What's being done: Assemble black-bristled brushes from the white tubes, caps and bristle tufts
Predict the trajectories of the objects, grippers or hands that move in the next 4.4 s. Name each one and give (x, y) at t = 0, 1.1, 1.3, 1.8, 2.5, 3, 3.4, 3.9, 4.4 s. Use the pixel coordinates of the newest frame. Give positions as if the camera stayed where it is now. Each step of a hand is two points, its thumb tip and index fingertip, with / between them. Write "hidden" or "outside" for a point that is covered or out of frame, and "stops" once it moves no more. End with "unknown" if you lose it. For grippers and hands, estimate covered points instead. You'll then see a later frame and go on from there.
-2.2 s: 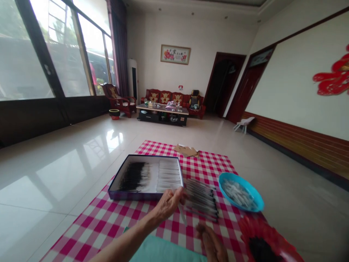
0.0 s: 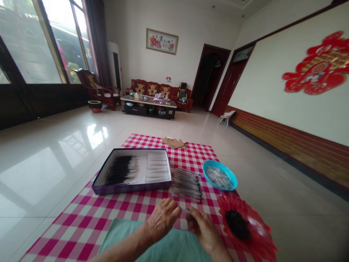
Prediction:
translucent white tube: (184, 211) (184, 215) (183, 215) (185, 215) (181, 224) (187, 224) (184, 226) (185, 223) hidden
left hand: (178, 213)/(177, 216) (180, 216)/(177, 219) (179, 215)/(177, 220) (181, 214)/(178, 217) (182, 221)/(178, 231) (186, 222)/(180, 224) (183, 225)/(179, 235) (184, 223)/(177, 226) (177, 208)/(171, 219)
right hand: (190, 207)/(186, 211) (190, 212)/(186, 221) (188, 216)/(184, 213) (193, 213)/(185, 208) (189, 229)/(182, 223) (192, 220)/(188, 235) (190, 233)/(182, 226) (189, 224)/(185, 237) (229, 189)/(223, 183)

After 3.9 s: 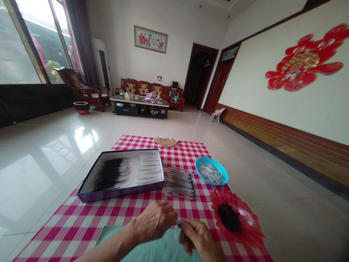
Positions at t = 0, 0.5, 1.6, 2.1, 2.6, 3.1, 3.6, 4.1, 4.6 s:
translucent white tube: hidden hidden hidden hidden hidden (168, 195) (178, 205) (176, 207) (179, 202)
left hand: (177, 221)/(171, 226) (170, 208)/(164, 219) (155, 170)/(155, 173) (142, 167)/(144, 168) (142, 170)/(144, 170) (161, 195)/(161, 199) (177, 215)/(178, 213) (169, 209)/(171, 210) (176, 201)/(175, 203)
right hand: (182, 223)/(178, 236) (220, 183)/(214, 178) (183, 215)/(176, 210) (182, 216)/(177, 211) (182, 215)/(176, 210) (182, 211)/(181, 199) (183, 213)/(178, 209) (186, 207)/(184, 205) (183, 199)/(181, 203)

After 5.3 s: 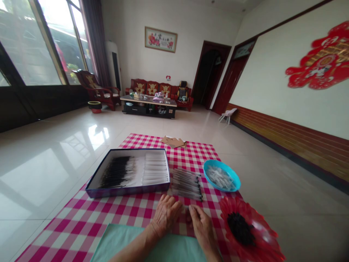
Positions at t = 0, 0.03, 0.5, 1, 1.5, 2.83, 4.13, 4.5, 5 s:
translucent white tube: (185, 207) (185, 208) (186, 207) (186, 207) (186, 207) (182, 205) (184, 208) (155, 203) (153, 199)
left hand: (181, 207)/(179, 210) (182, 207)/(179, 210) (182, 208)/(179, 210) (182, 208)/(179, 210) (182, 208)/(179, 210) (180, 206)/(181, 208) (187, 211)/(188, 210) (163, 204)/(163, 205) (120, 171)/(118, 173)
right hand: (191, 207)/(188, 208) (191, 207)/(188, 208) (190, 208)/(188, 207) (191, 208)/(188, 207) (190, 208)/(189, 204) (232, 211)/(230, 205) (208, 206)/(206, 207) unknown

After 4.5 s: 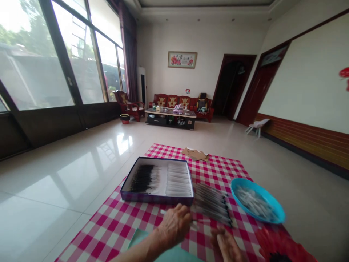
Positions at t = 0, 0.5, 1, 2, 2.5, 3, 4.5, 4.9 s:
translucent white tube: (179, 217) (178, 212) (178, 205) (204, 235) (205, 238) (207, 240) (205, 246) (198, 237)
left hand: (187, 220)/(187, 222) (146, 178)/(144, 180) (177, 179)/(182, 190) (201, 241)/(204, 238) (197, 238)/(198, 242) (203, 237)/(199, 252) (209, 247)/(201, 261) (201, 239)/(196, 248)

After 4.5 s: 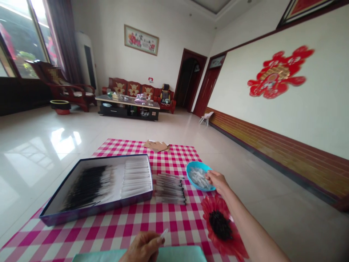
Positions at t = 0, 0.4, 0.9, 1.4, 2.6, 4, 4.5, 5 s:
translucent white tube: (162, 235) (155, 230) hidden hidden hidden hidden hidden hidden
translucent white tube: hidden hidden hidden hidden (163, 216) (157, 227) (158, 220) (158, 208)
left hand: (165, 236)/(159, 251) (158, 231)/(153, 241) (139, 185)/(140, 185) (140, 189)/(142, 188) (154, 217)/(156, 219) (163, 225)/(161, 229) (165, 219)/(162, 225) (163, 208)/(161, 211)
right hand: (207, 169)/(207, 169) (198, 177)/(198, 175) (174, 219)/(172, 213) (174, 218)/(172, 211) (168, 218)/(168, 207) (170, 226)/(170, 221) (172, 217)/(170, 216) (169, 207)/(167, 205)

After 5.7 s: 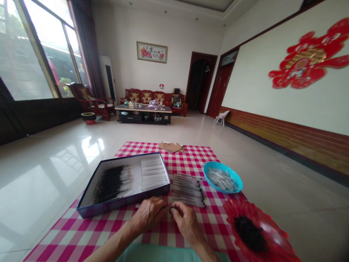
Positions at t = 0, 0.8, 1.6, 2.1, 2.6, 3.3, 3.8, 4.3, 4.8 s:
translucent white tube: (161, 206) (170, 204) (169, 204) (169, 206) (169, 205) (163, 205) (167, 203) (167, 206) (164, 205)
dark blue box of tubes and bristles: (127, 182) (127, 174) stops
left hand: (167, 208)/(164, 211) (174, 206)/(172, 208) (178, 206)/(178, 206) (178, 208)/(179, 208) (177, 205)/(177, 207) (178, 207)/(178, 208) (178, 206)/(181, 204) (179, 206)/(179, 206) (176, 204)/(179, 201)
right hand: (172, 208)/(170, 209) (179, 205)/(176, 206) (185, 205)/(182, 206) (183, 207)/(182, 202) (185, 207)/(183, 204) (234, 205)/(230, 203) (200, 204)/(195, 200) (195, 199)/(192, 200) (206, 196)/(204, 196)

